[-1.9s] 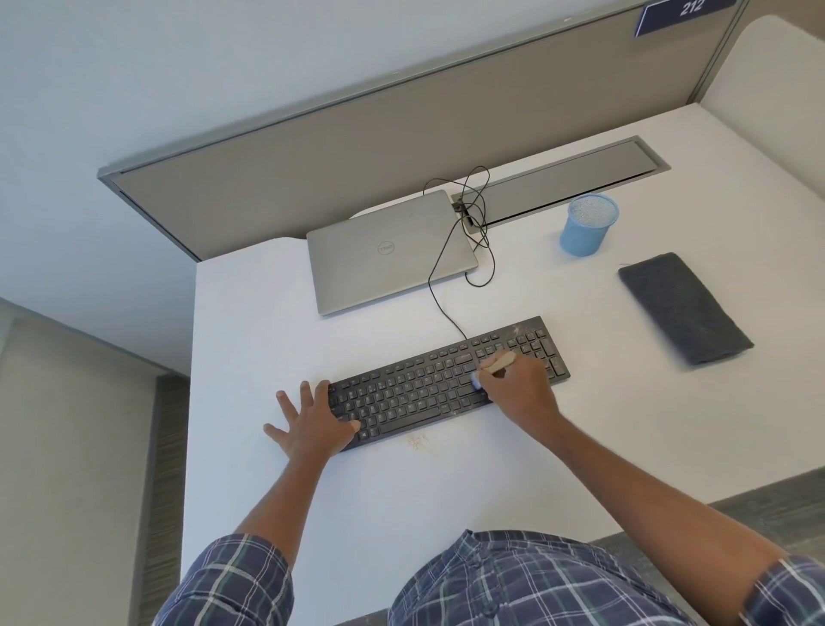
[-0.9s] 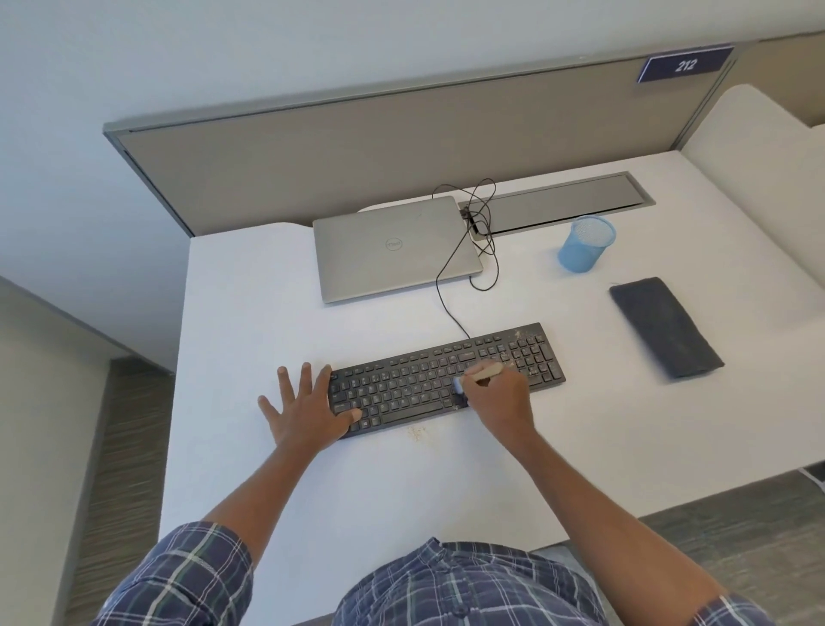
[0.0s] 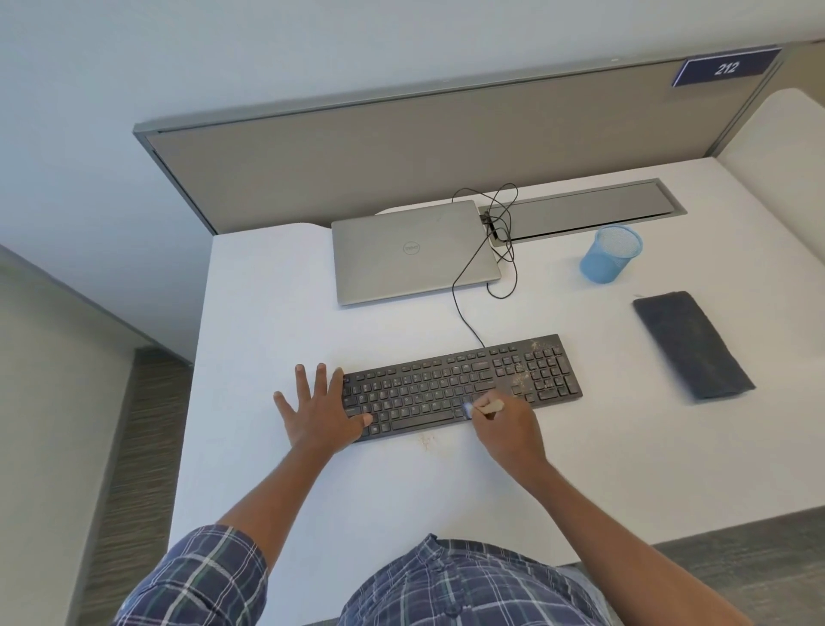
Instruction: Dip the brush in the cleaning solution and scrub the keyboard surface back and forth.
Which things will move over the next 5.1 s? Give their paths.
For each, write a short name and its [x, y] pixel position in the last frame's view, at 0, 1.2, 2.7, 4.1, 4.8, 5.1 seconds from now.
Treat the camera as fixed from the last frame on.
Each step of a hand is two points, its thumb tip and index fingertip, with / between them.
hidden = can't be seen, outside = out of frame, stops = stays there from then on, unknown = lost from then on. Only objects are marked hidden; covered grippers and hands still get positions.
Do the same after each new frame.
small cleaning brush with a light handle: [483, 408] [473, 400] [470, 402] [398, 414] [369, 424] [368, 418]
left hand: [367, 412]/[335, 367] [367, 413]/[334, 367] [368, 410]/[334, 366] [346, 442]/[331, 372] stops
right hand: [471, 408]/[477, 417] [465, 406]/[462, 412] [464, 414]/[461, 420] [386, 412]/[390, 422] [365, 434]/[361, 438] [356, 425]/[357, 432]

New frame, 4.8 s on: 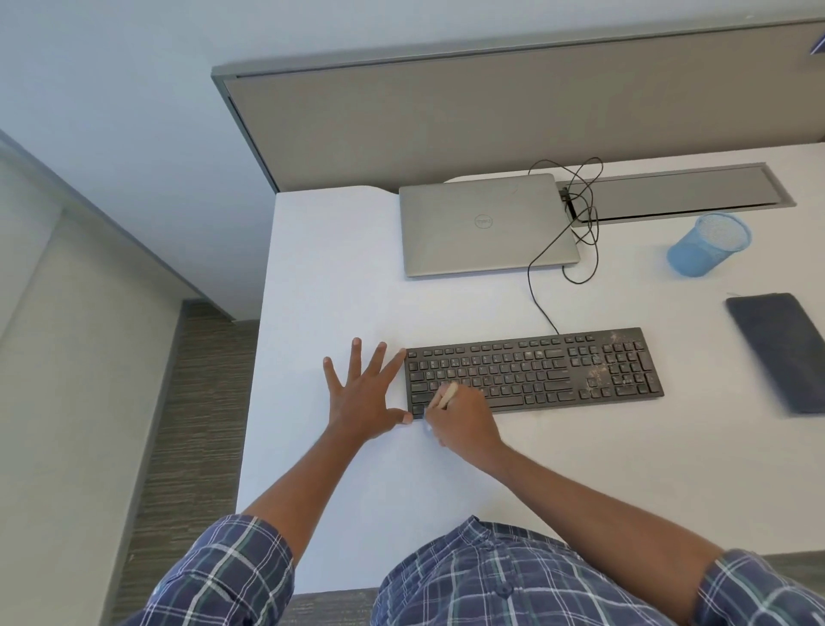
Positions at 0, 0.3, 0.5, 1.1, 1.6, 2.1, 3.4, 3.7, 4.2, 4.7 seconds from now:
small cleaning brush with a light handle: [441, 403] [441, 396] [430, 395] [440, 394] [560, 394] [629, 370] [630, 329] [660, 322] stops
left hand: [412, 414]/[398, 345] [411, 413]/[400, 351] [410, 413]/[401, 352] [421, 420]/[405, 354] [439, 403]/[411, 361] [477, 401]/[442, 364] [572, 414]/[547, 337] stops
right hand: [436, 412]/[433, 416] [427, 402]/[429, 410] [425, 408]/[421, 411] [430, 399]/[434, 402] [549, 398]/[553, 404] [624, 376]/[617, 373] [632, 334]/[632, 336] [655, 329]/[657, 329] [663, 330]/[659, 330] [654, 332]/[654, 331]

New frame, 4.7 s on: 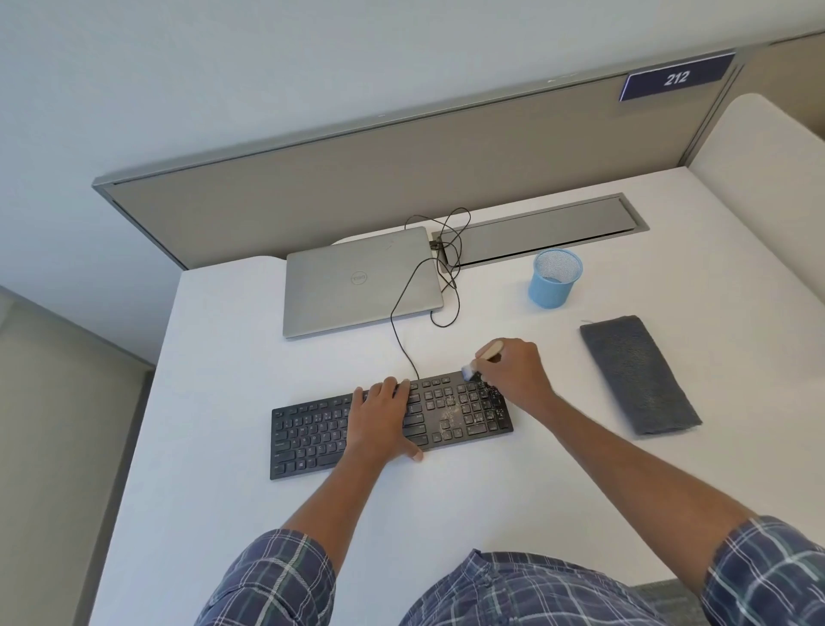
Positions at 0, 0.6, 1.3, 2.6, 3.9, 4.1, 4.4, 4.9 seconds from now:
small cleaning brush with a light handle: [482, 359] [484, 355] [475, 360] [466, 391] [467, 413] [464, 401] [456, 404] [468, 413]
right hand: [479, 370]/[479, 370] [484, 364]/[479, 364] [465, 370]/[467, 369] [470, 394]/[465, 404] [468, 419]/[465, 431] [464, 403]/[457, 411] [454, 405]/[454, 416] [468, 412]/[460, 418]

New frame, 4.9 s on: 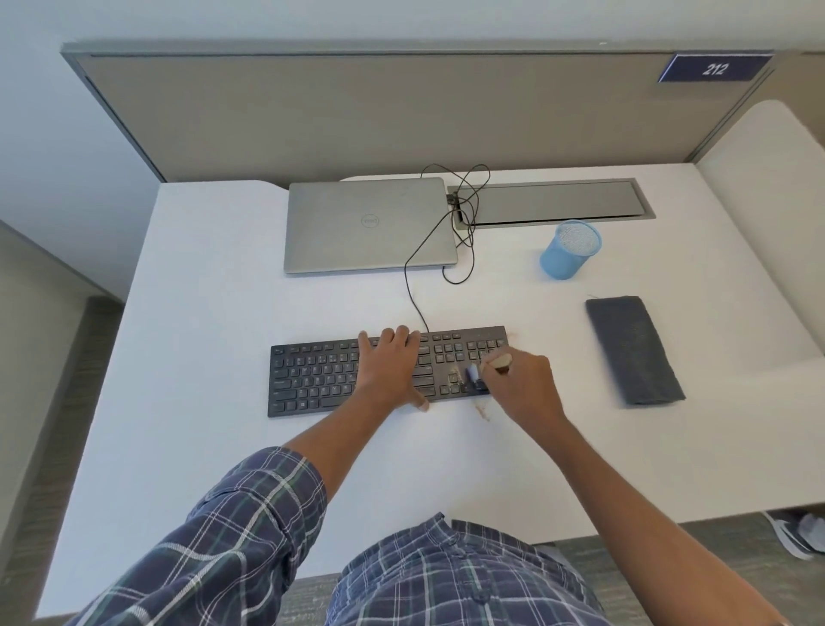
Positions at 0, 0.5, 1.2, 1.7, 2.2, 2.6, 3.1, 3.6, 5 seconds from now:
small cleaning brush with a light handle: [489, 368] [483, 371] [468, 354] [465, 351] [453, 337] [441, 332] [461, 344] [464, 343] [456, 352]
right hand: [488, 367]/[480, 372] [483, 374]/[475, 379] [470, 355]/[464, 363] [465, 359]/[464, 368] [451, 339]/[449, 345] [438, 333]/[436, 339] [461, 344]/[454, 351] [470, 348]/[463, 352] [459, 355]/[457, 365]

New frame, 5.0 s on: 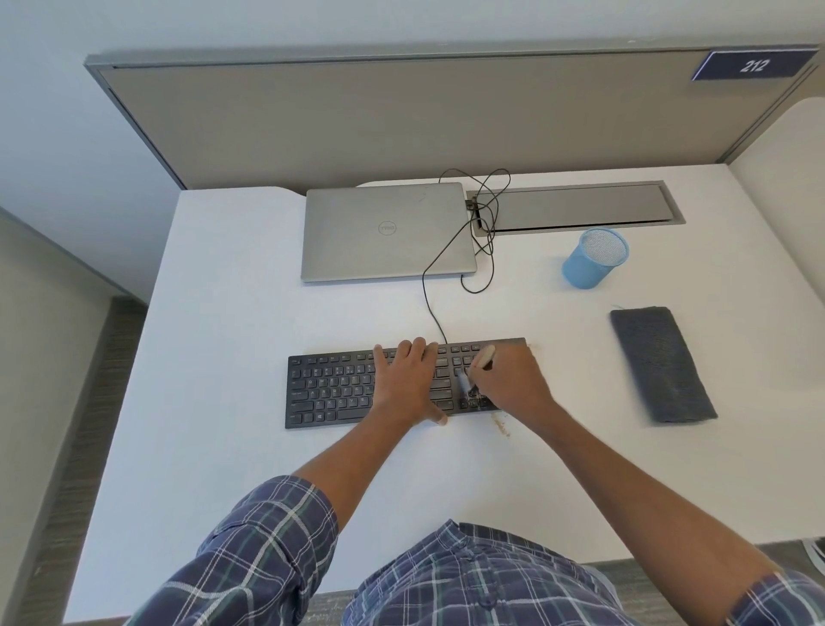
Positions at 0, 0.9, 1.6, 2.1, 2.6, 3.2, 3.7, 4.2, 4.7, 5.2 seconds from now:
small cleaning brush with a light handle: [476, 368] [462, 340] [470, 339] [486, 357] [489, 367] [496, 363] [486, 362] [496, 384] [498, 389] [505, 413]
right hand: [479, 371]/[477, 382] [460, 344]/[459, 352] [469, 344]/[465, 353] [491, 354]/[483, 372] [490, 373]/[489, 385] [490, 367]/[492, 382] [481, 361]/[480, 370] [493, 387]/[491, 390] [499, 396]/[495, 398] [502, 420]/[496, 426]

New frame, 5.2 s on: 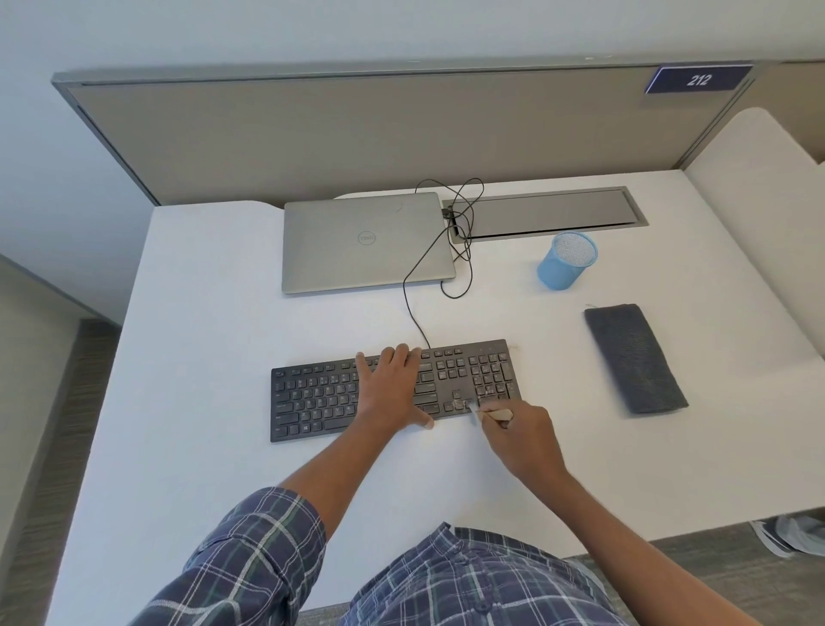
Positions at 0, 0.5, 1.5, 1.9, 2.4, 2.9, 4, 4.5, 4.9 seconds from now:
small cleaning brush with a light handle: [490, 413] [475, 389] [484, 410] [477, 384] [468, 402] [466, 398] [481, 394] [464, 393] [476, 381]
right hand: [487, 419]/[482, 426] [468, 390]/[463, 394] [480, 409]/[477, 412] [473, 387]/[467, 391] [462, 403]/[458, 401] [462, 397]/[456, 401] [488, 401]/[475, 402] [469, 403]/[460, 406] [476, 387]/[469, 391]

